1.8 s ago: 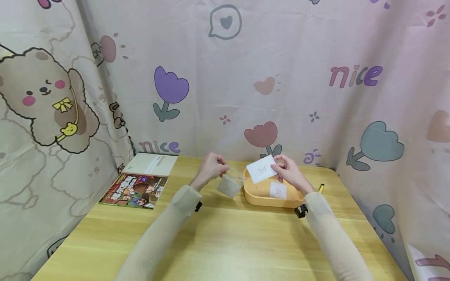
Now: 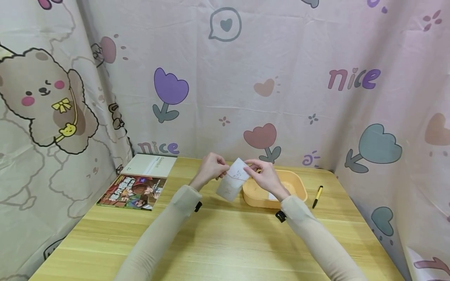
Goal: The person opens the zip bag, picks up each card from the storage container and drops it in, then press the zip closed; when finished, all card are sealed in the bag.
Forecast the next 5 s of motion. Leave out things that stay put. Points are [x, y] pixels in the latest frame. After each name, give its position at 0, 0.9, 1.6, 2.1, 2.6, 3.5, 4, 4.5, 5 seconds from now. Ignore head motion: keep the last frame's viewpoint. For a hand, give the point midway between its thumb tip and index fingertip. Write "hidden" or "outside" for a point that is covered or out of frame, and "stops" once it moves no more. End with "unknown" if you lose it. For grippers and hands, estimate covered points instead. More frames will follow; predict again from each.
white paper card: [236, 174] [232, 181] [228, 184] [226, 185] [228, 189] hidden hidden hidden hidden
right hand: [240, 167] [236, 173] [233, 179] [231, 182] [235, 175] [261, 181] [271, 188] [272, 192] [272, 193]

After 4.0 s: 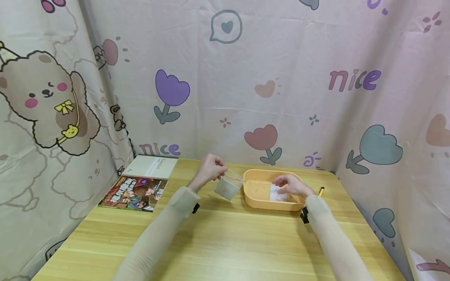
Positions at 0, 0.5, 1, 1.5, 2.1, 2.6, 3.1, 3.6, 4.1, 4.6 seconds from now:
white paper card: [278, 193] [278, 193] [279, 192] [279, 191] [277, 184] [272, 180] [262, 178] [259, 170] [254, 162] [247, 165]
right hand: [272, 189] [273, 193] [273, 194] [274, 186] [275, 175] [269, 172] [263, 170] [261, 166] [258, 161] [250, 164]

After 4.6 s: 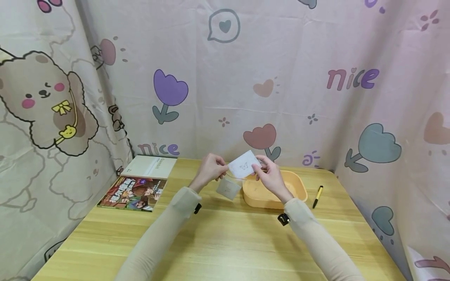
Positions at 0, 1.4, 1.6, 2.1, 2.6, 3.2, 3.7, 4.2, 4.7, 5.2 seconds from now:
clear zip bag: [230, 185] [231, 185] [230, 185] [229, 185] [225, 183] [227, 183] [231, 182] [236, 188] [234, 189] [233, 194]
white paper card: [245, 165] [233, 178] [231, 181] [230, 183] [225, 185] [226, 188] [229, 187] [236, 192] [234, 194] [233, 200]
left hand: [222, 170] [223, 171] [223, 170] [223, 171] [223, 171] [221, 170] [221, 169] [223, 174] [226, 177] [229, 183]
right hand: [249, 163] [237, 174] [237, 177] [235, 180] [231, 184] [234, 178] [234, 176] [238, 174] [236, 176] [231, 183]

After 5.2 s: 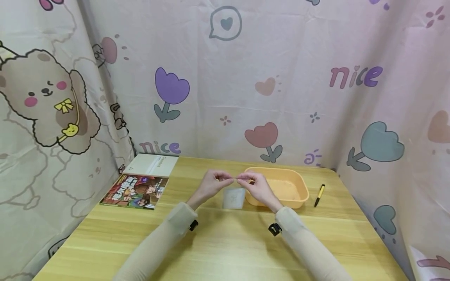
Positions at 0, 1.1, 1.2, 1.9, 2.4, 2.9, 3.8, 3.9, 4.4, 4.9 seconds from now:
left hand: [230, 182] [229, 181] [228, 181] [224, 179] [220, 177] [226, 179] [229, 182] stops

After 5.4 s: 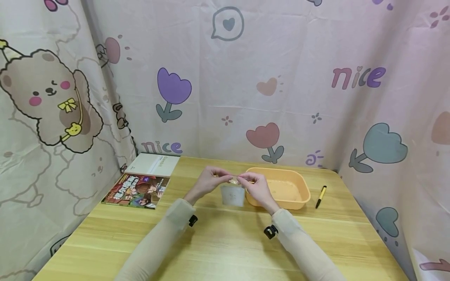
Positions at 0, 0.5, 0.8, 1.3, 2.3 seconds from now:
clear zip bag: [233, 190] [230, 189] [229, 187] [218, 183] [214, 183]
white paper card: [233, 196] [230, 194] [229, 192] [218, 189] [214, 188]
left hand: [228, 179] [222, 174] [217, 179] [208, 174] [202, 179]
right hand: [233, 180] [234, 175] [234, 172] [224, 173] [219, 183]

